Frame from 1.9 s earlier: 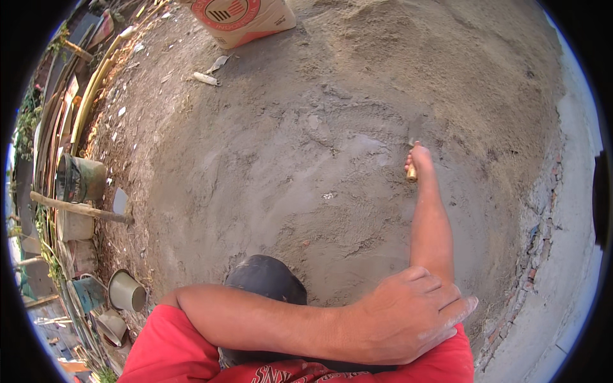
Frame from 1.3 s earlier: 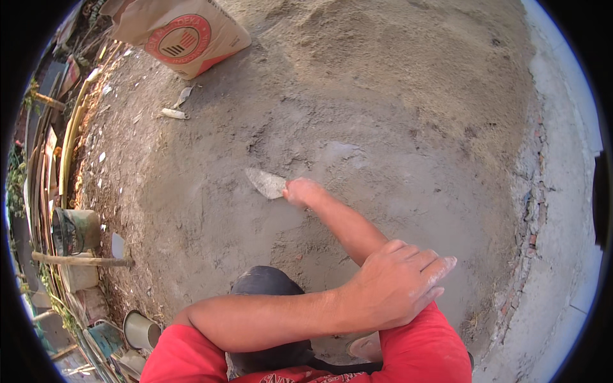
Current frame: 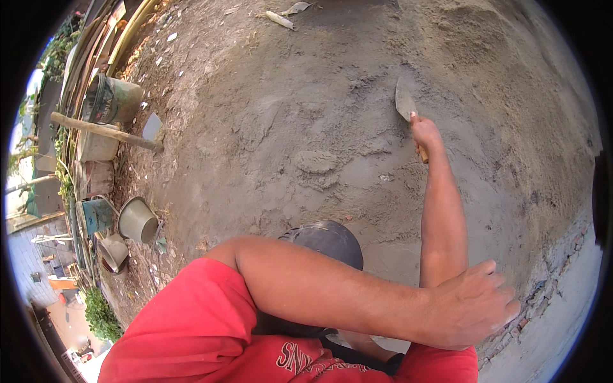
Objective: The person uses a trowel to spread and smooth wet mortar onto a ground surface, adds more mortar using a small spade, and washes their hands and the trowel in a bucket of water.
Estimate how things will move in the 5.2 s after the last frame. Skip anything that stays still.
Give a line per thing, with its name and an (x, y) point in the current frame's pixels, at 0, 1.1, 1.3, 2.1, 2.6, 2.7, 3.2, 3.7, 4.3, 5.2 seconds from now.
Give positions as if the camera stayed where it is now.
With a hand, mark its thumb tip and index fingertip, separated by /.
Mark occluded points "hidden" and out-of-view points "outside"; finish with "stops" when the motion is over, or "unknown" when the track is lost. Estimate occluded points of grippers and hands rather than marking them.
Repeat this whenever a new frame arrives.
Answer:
steel trowel with wooden handle: (407, 107) (336, 190) (309, 232) outside (224, 337) (227, 335) (261, 170) (296, 284) (283, 199) (326, 326)
left hand: (493, 323)/(499, 313) (425, 360)/(427, 347) (354, 374)/(337, 351) outside/(146, 382) (96, 350)/(93, 330) (89, 335)/(86, 315) (185, 290)/(193, 281) (203, 311)/(214, 314) (215, 338)/(224, 340) (225, 330)/(237, 335)
right hand: (407, 114)/(410, 123) (348, 199)/(354, 202) (315, 258)/(322, 255) outside (201, 340)/(215, 340) (205, 332)/(216, 333) (233, 184)/(242, 188) (277, 276)/(279, 275) (263, 211)/(265, 212) (321, 324)/(310, 317)

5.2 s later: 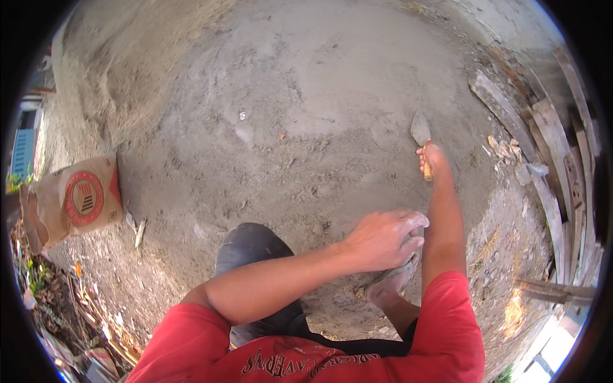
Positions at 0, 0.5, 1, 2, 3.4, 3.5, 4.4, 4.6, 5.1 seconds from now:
steel trowel with wooden handle: (421, 135) (289, 205) (399, 182) (437, 152) (423, 169) (392, 193) (323, 263) (335, 268) (390, 163)
left hand: (419, 240)/(424, 222) (420, 240)/(424, 226) (411, 277)/(418, 263) (410, 251)/(419, 234) (376, 277)/(381, 259) (376, 275)/(381, 259) (362, 308)/(363, 303) (352, 312)/(350, 308) (368, 303)/(365, 299)
right hand: (421, 141)/(417, 156) (310, 216)/(320, 217) (403, 195)/(395, 206) (432, 163)/(439, 164) (427, 180)/(431, 184) (400, 206)/(405, 206) (338, 273)/(349, 275) (348, 282)/(357, 277) (396, 180)/(405, 183)

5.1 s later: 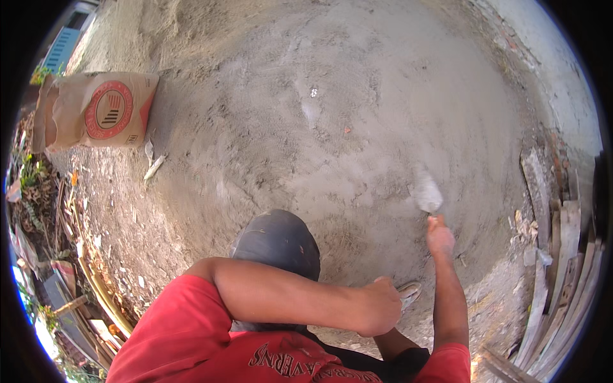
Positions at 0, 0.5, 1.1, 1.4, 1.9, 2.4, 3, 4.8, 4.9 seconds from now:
steel trowel with wooden handle: (428, 196) (349, 117) (286, 112) (255, 113) (318, 235) (437, 125) (240, 183) (438, 16) (417, 52)
left hand: (374, 322)/(372, 317) (374, 347)/(373, 331) (373, 343)/(372, 329) (341, 328)/(339, 315) (356, 323)/(359, 310) (369, 322)/(376, 310) (360, 333)/(380, 320) (206, 306)/(192, 291) (209, 307)/(194, 291)
right hand: (428, 215)/(432, 220) (354, 126)/(358, 137) (301, 238)/(302, 229) (260, 128)/(271, 122) (329, 239)/(339, 232) (433, 131)/(434, 139) (263, 188)/(269, 179) (409, 36)/(411, 43) (417, 43)/(415, 51)

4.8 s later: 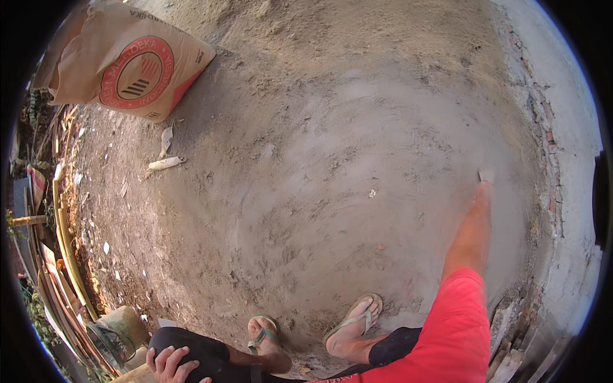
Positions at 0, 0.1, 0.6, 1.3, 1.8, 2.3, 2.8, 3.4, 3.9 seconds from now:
steel trowel with wooden handle: (487, 177) (448, 195) (227, 176) (361, 212) (396, 317) (294, 341) (443, 333) outside outside
left hand: (206, 382)/(193, 366) outside/(198, 369) (227, 358)/(216, 343) outside outside outside outside outside unknown
right hand: (453, 180)/(449, 184) (454, 188)/(448, 193) (251, 182)/(255, 179) (358, 230)/(359, 233) (388, 327)/(389, 330) (306, 358)/(312, 351) (434, 338)/(426, 341) outside outside

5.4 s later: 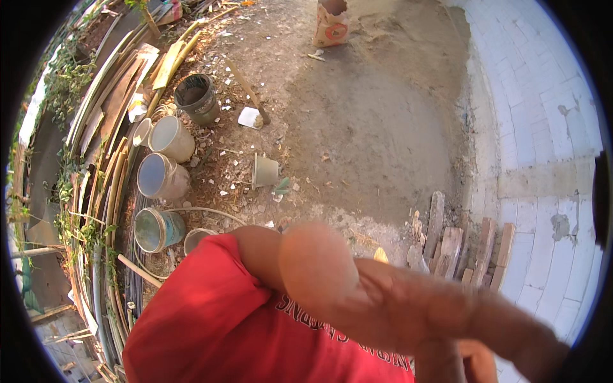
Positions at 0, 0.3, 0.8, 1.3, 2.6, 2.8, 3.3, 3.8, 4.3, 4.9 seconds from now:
steel trowel with wooden handle: (381, 257) (379, 217) (374, 244) (234, 198) (206, 215) (208, 215) (191, 221) (188, 195) (180, 184) (183, 185)
small grey bucket with wire handle: (264, 171) (264, 171) (264, 171) (264, 171) (234, 172) (206, 177) (176, 178) stops
left hand: (346, 236)/(548, 325) (298, 166)/(317, 173) (281, 285)/(275, 283) (231, 216)/(239, 221) (213, 218)/(216, 222) (217, 218)/(219, 221) (198, 222)/(202, 223) (191, 198)/(198, 196) (181, 184)/(188, 177) (188, 176)/(192, 177)
right hand: (376, 282)/(387, 280) (379, 247)/(388, 242) (380, 246)/(389, 250) (249, 213)/(254, 213) (251, 167)/(257, 168) (224, 169)/(225, 166) (198, 170)/(198, 164) (148, 176)/(151, 173) (150, 173)/(153, 172) (150, 171)/(154, 172)

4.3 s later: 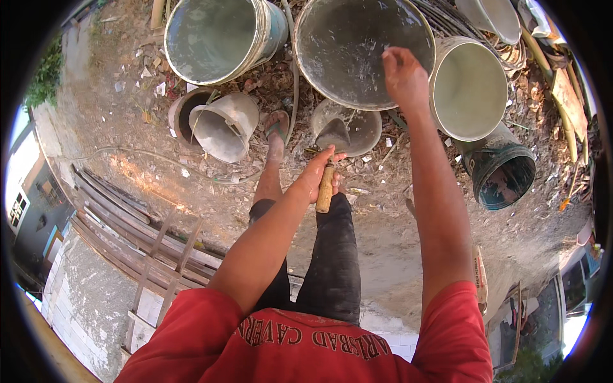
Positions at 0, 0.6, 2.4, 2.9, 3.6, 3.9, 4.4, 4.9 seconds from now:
steel trowel with wooden handle: (332, 146) (333, 140) (364, 147) hidden hidden hidden hidden hidden
left hand: (333, 147)/(346, 158) (350, 158)/(346, 163) (315, 144)/(313, 125) (313, 187)/(321, 164) (324, 164)/(320, 165) (331, 131)/(308, 122) (291, 195)/(308, 197) (338, 147)/(346, 143)
right hand: (387, 53)/(390, 53) (391, 65)/(388, 67) (323, 177)/(324, 170) (390, 58)/(391, 56) (299, 184)/(300, 179) (346, 177)/(346, 174) (383, 36)/(384, 39) (340, 147)/(343, 154)

